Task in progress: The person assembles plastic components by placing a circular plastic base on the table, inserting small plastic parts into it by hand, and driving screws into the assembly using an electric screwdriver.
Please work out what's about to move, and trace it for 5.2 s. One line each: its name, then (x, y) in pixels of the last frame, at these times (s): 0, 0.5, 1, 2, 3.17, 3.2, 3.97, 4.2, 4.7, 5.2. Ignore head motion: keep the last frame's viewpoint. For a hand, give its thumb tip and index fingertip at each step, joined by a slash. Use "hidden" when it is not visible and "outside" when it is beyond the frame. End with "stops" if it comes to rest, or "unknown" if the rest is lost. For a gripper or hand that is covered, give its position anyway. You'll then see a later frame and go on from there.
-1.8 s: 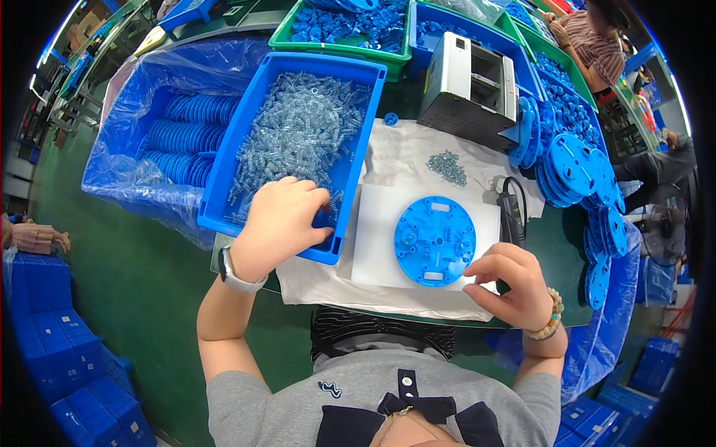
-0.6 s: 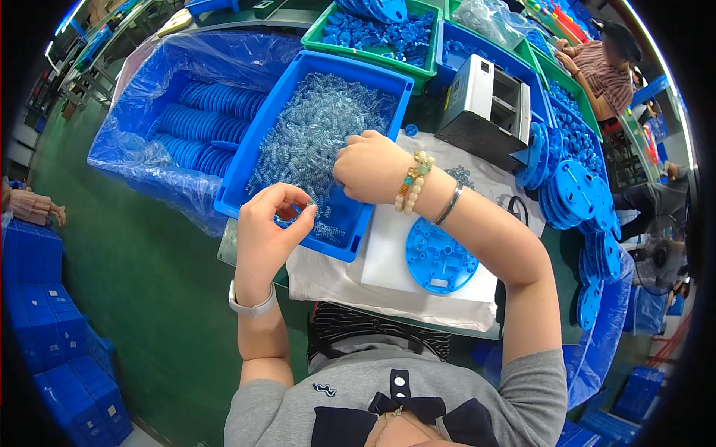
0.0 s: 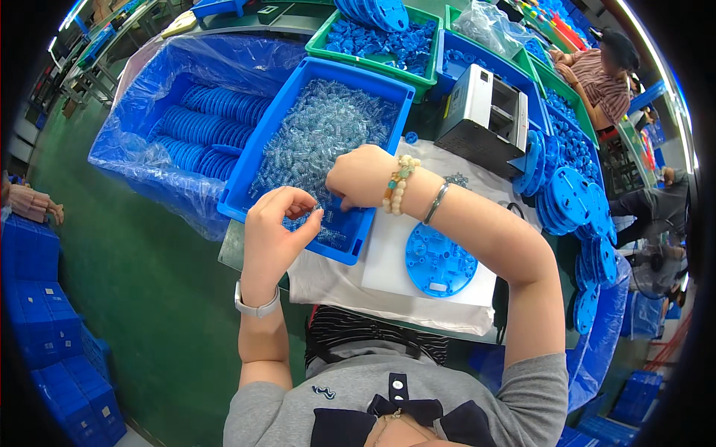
small blue plastic part: hidden hidden hidden hidden hidden hidden (538, 97) (539, 139) (498, 244) (484, 255)
small blue plastic part: hidden hidden hidden hidden hidden hidden hidden (380, 42) (426, 261) (387, 258)
small metal spring: (317, 208) (317, 207) (309, 195) (416, 247) stops
small metal spring: hidden hidden (324, 195) (468, 260) (474, 262) stops
left hand: (318, 213)/(310, 207) (316, 214)/(310, 206) (310, 203)/(305, 189) (414, 254)/(415, 242) (382, 71)/(384, 66) (381, 71)/(384, 67) (381, 60)/(383, 58) (382, 45)/(383, 41) (413, 283)/(426, 273) (386, 268)/(385, 256)
right hand: (348, 204)/(351, 196) (359, 201)/(354, 203) (347, 215)/(348, 202) (470, 269)/(471, 259) (502, 113)/(500, 109) (502, 114)/(499, 110) (536, 94)/(535, 91) (535, 153)/(537, 135) (492, 258)/(498, 240) (488, 264)/(490, 255)

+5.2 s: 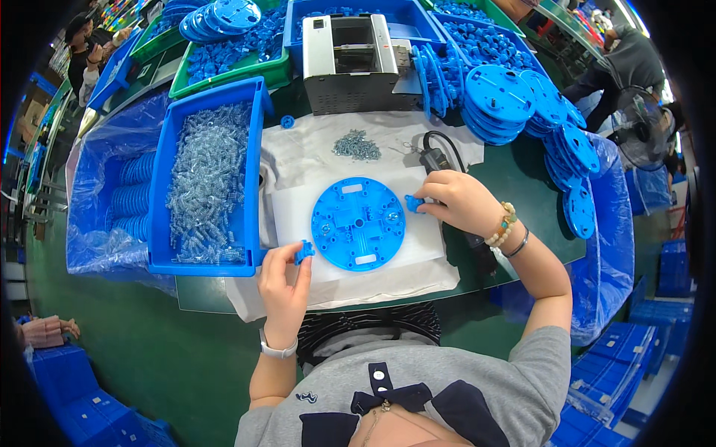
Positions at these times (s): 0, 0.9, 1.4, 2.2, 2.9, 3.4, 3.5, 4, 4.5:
black electric screwdriver: (459, 212) (459, 212) (459, 212) (459, 212) (459, 212) (459, 212) (459, 212) (485, 193) (513, 120)
small blue plastic part: (414, 203) (389, 218) stops
small blue plastic part: (304, 251) (310, 259) (308, 265) (312, 239) (325, 225) stops
left hand: (308, 261)/(301, 250) (312, 267)/(299, 254) (306, 273)/(298, 261) (313, 249)/(311, 232) (320, 233)/(323, 220) (323, 237)/(328, 224) (324, 237)/(328, 224) (329, 239)/(327, 222) (329, 242)/(324, 222)
right hand: (422, 211)/(421, 200) (398, 224)/(400, 217) (403, 224)/(405, 224) (398, 229)/(402, 223) (426, 216)/(435, 210) (459, 202)/(469, 199) (454, 206)/(467, 192) (483, 238)/(484, 198) (554, 148)/(526, 88)

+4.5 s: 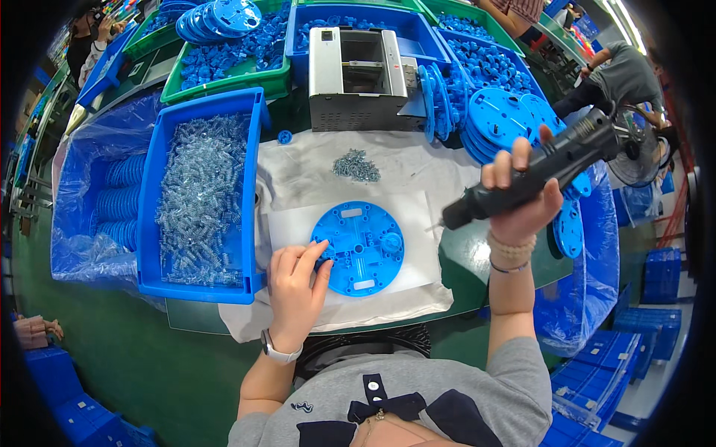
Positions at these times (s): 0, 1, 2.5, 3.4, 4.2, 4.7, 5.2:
black electric screwdriver: (535, 171) (443, 114) (291, 201) (286, 216) (226, 249) (179, 277) (222, 255)
right hand: (561, 188)/(537, 123) (430, 140)/(437, 103) (402, 216)/(375, 136) (402, 230)/(373, 145) (390, 258)/(366, 156) (356, 286)/(340, 172) (332, 276)/(323, 167)

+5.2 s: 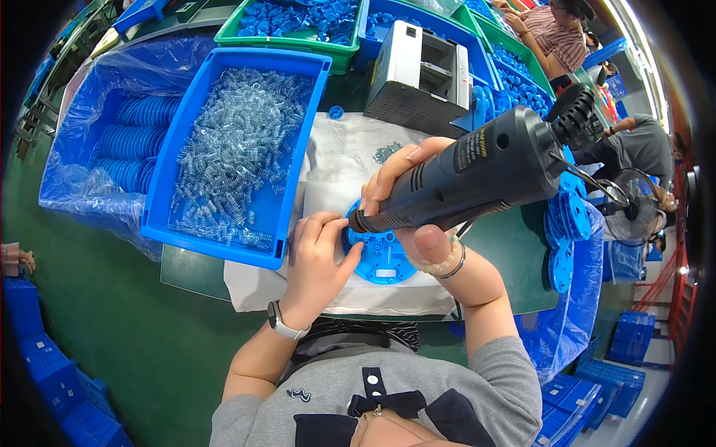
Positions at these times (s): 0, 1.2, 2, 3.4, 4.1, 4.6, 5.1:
black electric screwdriver: (461, 179) (481, 176) (533, 220) (564, 297) (564, 300) (564, 299) (563, 238)
left hand: (357, 247)/(346, 224) (356, 245)/(344, 215) (399, 258)/(402, 226) (406, 236)/(420, 234) (405, 234)/(419, 232) (406, 235)/(422, 234) (396, 303)/(393, 297)
right hand: (413, 248)/(411, 147) (462, 233)/(438, 136) (518, 259)/(510, 184) (574, 363)/(606, 293) (562, 365)/(598, 296) (560, 366)/(594, 297) (568, 291)/(548, 202)

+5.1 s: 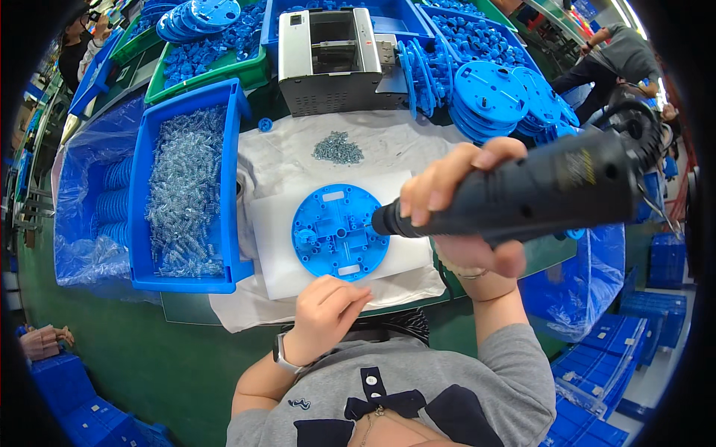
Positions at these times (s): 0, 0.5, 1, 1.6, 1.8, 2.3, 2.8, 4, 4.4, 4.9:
black electric screwdriver: (509, 196) (476, 172) (477, 170) (457, 201) (458, 201) (471, 121) (424, 114) (402, 186) stops
left hand: (368, 298)/(363, 293) (315, 255)/(303, 229) (309, 250)/(304, 228) (308, 251)/(304, 228) (311, 250)/(306, 227) (312, 249)/(306, 227) (313, 249)/(307, 227) (314, 250)/(309, 227) (320, 253)/(309, 226) (321, 253)/(309, 226)
right hand: (524, 279)/(483, 149) (439, 241)/(428, 140) (438, 233)/(426, 135) (391, 277)/(387, 178) (405, 278)/(398, 178) (472, 165)/(448, 87) (399, 145)/(400, 90) (418, 247)/(370, 156) (427, 245)/(376, 155) (430, 234)/(376, 152)

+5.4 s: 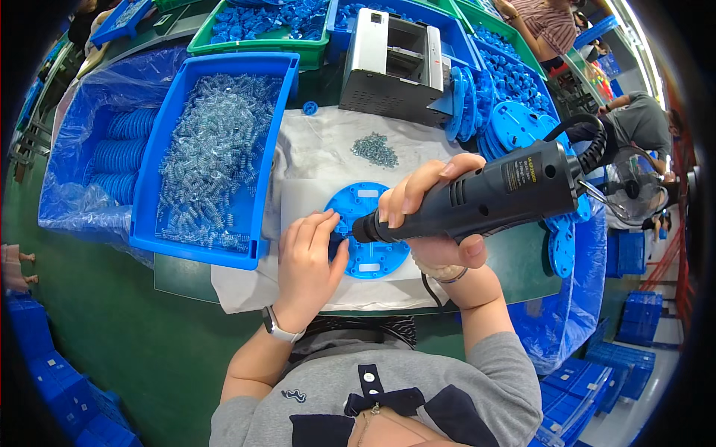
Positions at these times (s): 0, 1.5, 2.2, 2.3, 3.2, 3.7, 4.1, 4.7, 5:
black electric screwdriver: (472, 197) (509, 187) (478, 129) (478, 129) (531, 165) (528, 210) (525, 223) (523, 247) (551, 250)
right hand: (483, 252)/(445, 164) (516, 248)/(477, 146) (459, 146)/(462, 105) (457, 144)/(462, 104) (569, 194)/(533, 127) (552, 249)/(520, 182) (534, 264)/(512, 195) (501, 296)/(495, 212) (553, 313)/(543, 216)

